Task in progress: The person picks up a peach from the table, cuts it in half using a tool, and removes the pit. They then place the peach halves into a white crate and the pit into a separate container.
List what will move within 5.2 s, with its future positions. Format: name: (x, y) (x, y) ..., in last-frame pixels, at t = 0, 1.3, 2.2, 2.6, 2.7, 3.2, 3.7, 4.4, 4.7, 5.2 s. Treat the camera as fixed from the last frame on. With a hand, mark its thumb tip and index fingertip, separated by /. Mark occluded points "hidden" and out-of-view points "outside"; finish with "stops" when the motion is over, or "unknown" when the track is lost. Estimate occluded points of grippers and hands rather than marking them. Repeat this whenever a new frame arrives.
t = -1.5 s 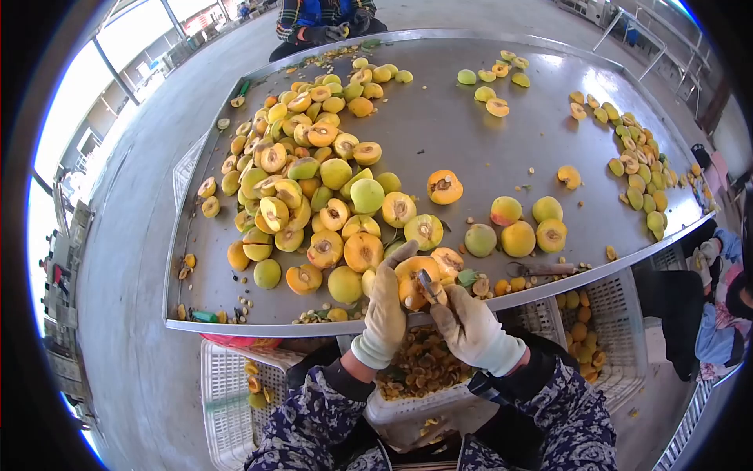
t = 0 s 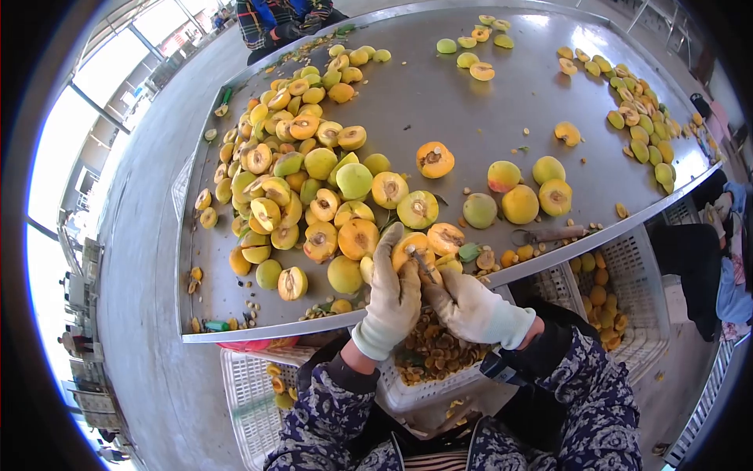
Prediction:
wooden-handled pitting tool: (428, 270) (423, 343) (427, 342) (432, 329) (445, 305) (426, 271) (423, 289) (429, 288) (424, 302) (416, 299)
orange peach half: (412, 253) (407, 313) hidden hidden hidden hidden hidden hidden hidden hidden
yellow-orange peach half: (292, 283) (292, 283) (289, 291) (365, 274) (387, 272) (403, 259) (406, 277) (413, 266) (407, 272) (401, 269)
left hand: (408, 265)/(400, 230) (378, 327)/(390, 267) (290, 285)/(274, 285) (348, 268)/(351, 243) (354, 261)/(377, 239) (390, 271)/(388, 234) (380, 250)/(407, 239) (403, 272)/(397, 233) (403, 282)/(398, 241) (386, 273)/(394, 246)
right hand: (428, 292)/(434, 290) (446, 332)/(439, 378) (425, 363)/(429, 347) (441, 352)/(445, 332) (445, 333)/(440, 316) (425, 292)/(427, 289) (422, 308)/(429, 304) (436, 296)/(430, 328) (431, 312)/(423, 326) (422, 316)/(420, 320)

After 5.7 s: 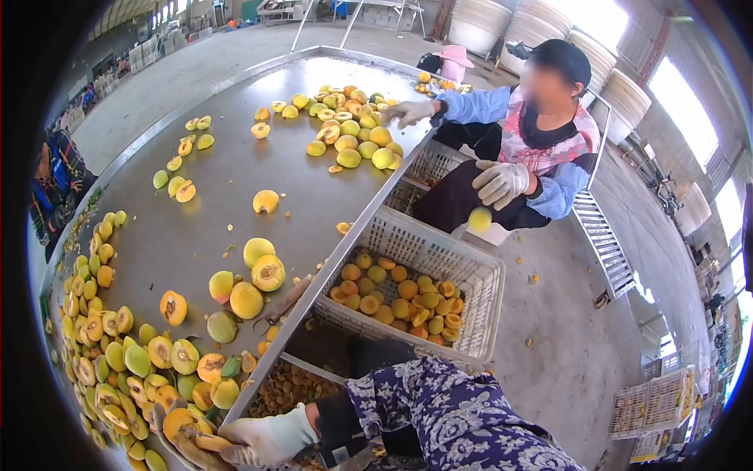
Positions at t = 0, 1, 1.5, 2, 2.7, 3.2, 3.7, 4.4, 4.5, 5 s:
wooden-handled pitting tool: (211, 443) outside outside (233, 440) (205, 403) (216, 423) (211, 418) (207, 440) (211, 454) (239, 470)
yellow-orange peach half: (184, 425) (204, 465) hidden hidden hidden hidden hidden hidden hidden hidden
green-skinned peach half: (155, 462) (155, 462) (155, 462) (152, 442) (192, 406) (203, 416) (193, 408) (194, 421) (196, 431) (214, 459)
left hand: (191, 434)/(171, 430) outside/(200, 460) unknown
right hand: (221, 456)/(222, 452) outside outside/(279, 469) (245, 456)/(233, 446) (212, 418)/(217, 414) (227, 442)/(225, 424) (214, 432)/(227, 430) (206, 439)/(233, 459) (210, 453)/outside outside

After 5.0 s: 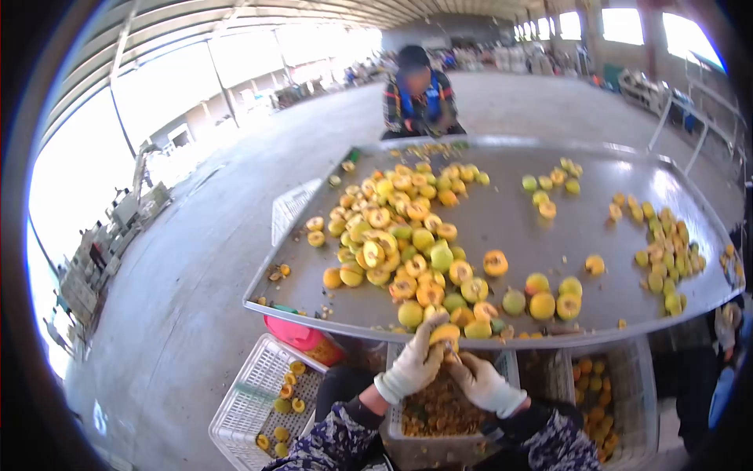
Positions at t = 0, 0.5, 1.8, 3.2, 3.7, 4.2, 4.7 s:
wooden-handled pitting tool: (452, 357) (456, 384) (454, 320) (467, 309) (469, 309) (456, 385) (470, 355)
green-skinned peach half: (445, 338) (443, 358) hidden hidden hidden hidden hidden
golden peach half: (351, 277) (351, 277) (443, 305) (462, 304) (463, 298) hidden hidden
yellow-green peach half: (409, 313) (409, 313) (409, 313) (409, 313) (409, 313) (409, 313) (411, 296)
left hand: (440, 345)/(446, 317) (428, 359)/(438, 331) (438, 301)/(443, 288) (456, 305)/(462, 286) (461, 297)/(470, 285) (322, 344)/(315, 327) (423, 298)/(419, 286)
right hand: (450, 368)/(449, 368) (470, 377)/(455, 410) (453, 324)/(450, 332) (467, 312)/(462, 331) (477, 309)/(466, 337) (462, 394)/(467, 385) (467, 370)/(467, 362)

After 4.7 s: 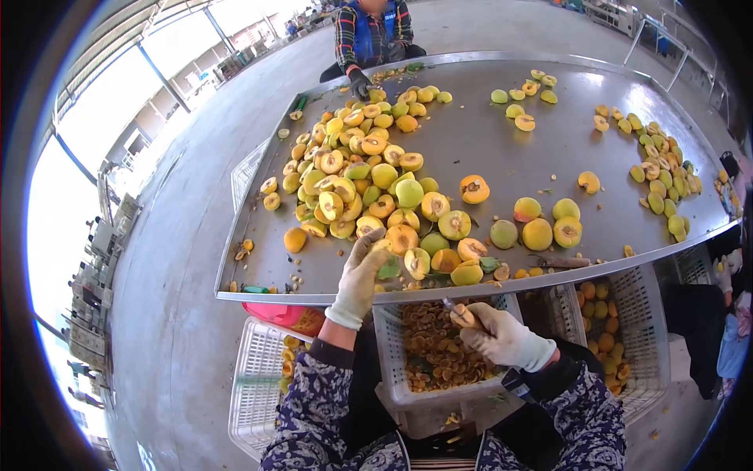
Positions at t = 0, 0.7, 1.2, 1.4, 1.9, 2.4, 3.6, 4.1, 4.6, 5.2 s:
wooden-handled pitting tool: (461, 314) (450, 261) (456, 269) (448, 270) (448, 271) (443, 276) (462, 268) (443, 258) (438, 263) (439, 264)
yellow-green peach half: (379, 248) (436, 253) (439, 255) (435, 256) (436, 263) (440, 263) hidden hidden hidden hidden
orange peach half: (401, 239) (401, 239) (401, 239) (401, 239) (401, 239) (401, 239) (420, 253) (422, 244) (428, 253) (435, 251)
left hand: (391, 252)/(386, 235) (413, 237)/(429, 224) (431, 256)/(434, 231) (429, 254)/(431, 235) (426, 244)/(440, 239) (430, 260)/(439, 237) (418, 261)/(411, 234) (424, 258)/(415, 222) (424, 266)/(427, 230) (430, 254)/(434, 231)
right hand: (460, 336)/(459, 322) (448, 271)/(448, 283) (448, 283)/(446, 287) (445, 286)/(446, 283) (443, 283)/(445, 288) (451, 271)/(446, 305) (461, 281)/(453, 287) (442, 271)/(440, 276) (435, 277)/(439, 276) (447, 260)/(441, 294)

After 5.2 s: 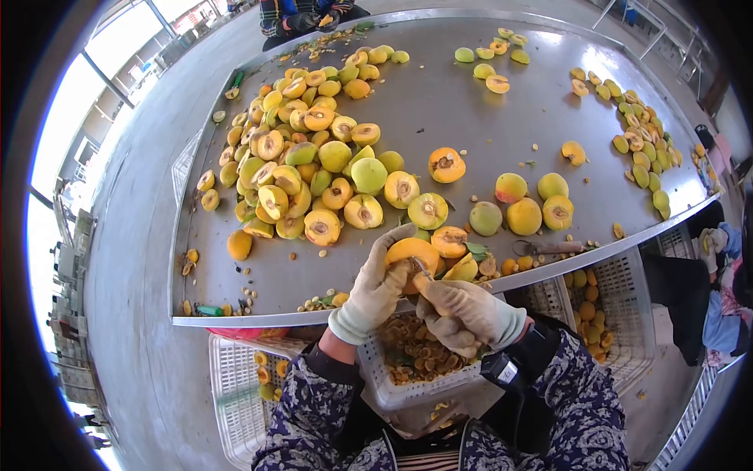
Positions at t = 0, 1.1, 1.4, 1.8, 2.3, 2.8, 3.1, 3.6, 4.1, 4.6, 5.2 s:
wooden-handled pitting tool: (422, 281) (457, 338) (465, 322) (485, 292) (683, 232) (707, 299) (509, 290) (422, 263) (422, 265) (424, 270) (428, 268)
red-blushed peach half: (322, 226) hidden hidden (375, 256) (388, 248) (394, 265) (416, 258) (391, 246) (398, 255) (403, 257) (412, 247)
left hand: (407, 266)/(408, 232) (316, 241)/(296, 206) (343, 258)/(318, 231) (391, 265)/(380, 229) (403, 252)/(391, 221) (392, 251)/(400, 228) (377, 250)/(404, 222) (364, 237)/(383, 216) (403, 274)/(384, 222) (404, 277)/(400, 227) (410, 256)/(404, 222)
right hand: (433, 279)/(427, 316) (462, 357)/(462, 341) (467, 347)/(471, 331) (485, 308)/(482, 303) (673, 245)/(663, 236) (711, 291)/(699, 289) (524, 286)/(496, 293) (423, 274)/(412, 281) (422, 284)/(416, 289) (420, 285)/(420, 281) (422, 289)/(431, 295)

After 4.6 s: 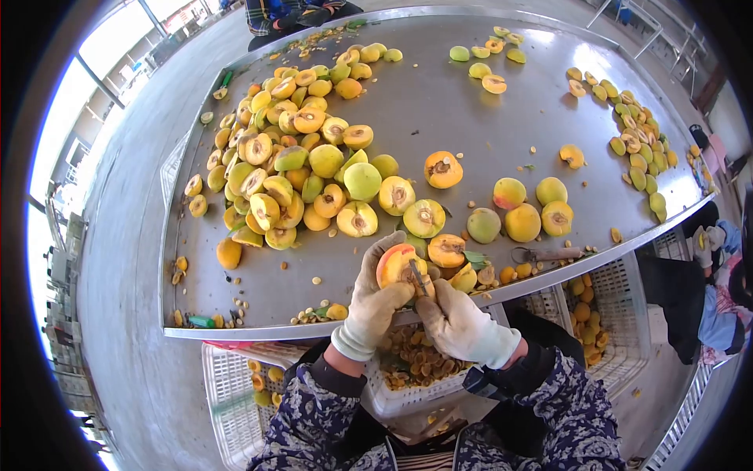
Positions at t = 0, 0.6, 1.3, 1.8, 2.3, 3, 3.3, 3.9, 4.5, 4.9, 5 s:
wooden-handled pitting tool: (422, 284) (426, 282) (431, 287) (430, 298) (441, 281) (557, 260) hidden hidden hidden hidden hidden
red-blushed peach half: (400, 270) (411, 259) (415, 259) (408, 268) (414, 250) (553, 205) (659, 204) (678, 260) (557, 266) (392, 302) (347, 306)
left hand: (402, 292)/(397, 238) (408, 270)/(401, 234) (416, 267)/(410, 232) (402, 274)/(401, 240) (400, 253)/(413, 240) (555, 242)/(541, 168) (662, 218)/(659, 176) (680, 264)/(681, 246) (562, 266)/(560, 246) (395, 303)/(394, 282) (341, 321)/(343, 300)
right hand: (419, 301)/(418, 295) (421, 305)/(430, 309) (428, 300)/(429, 313) (435, 299)/(429, 327) (449, 289)/(429, 326) (571, 258)/(537, 270) (561, 247)/(542, 221) (568, 252)/(551, 237) (568, 235)/(538, 236) (554, 236)/(535, 246) (554, 238)/(531, 248)

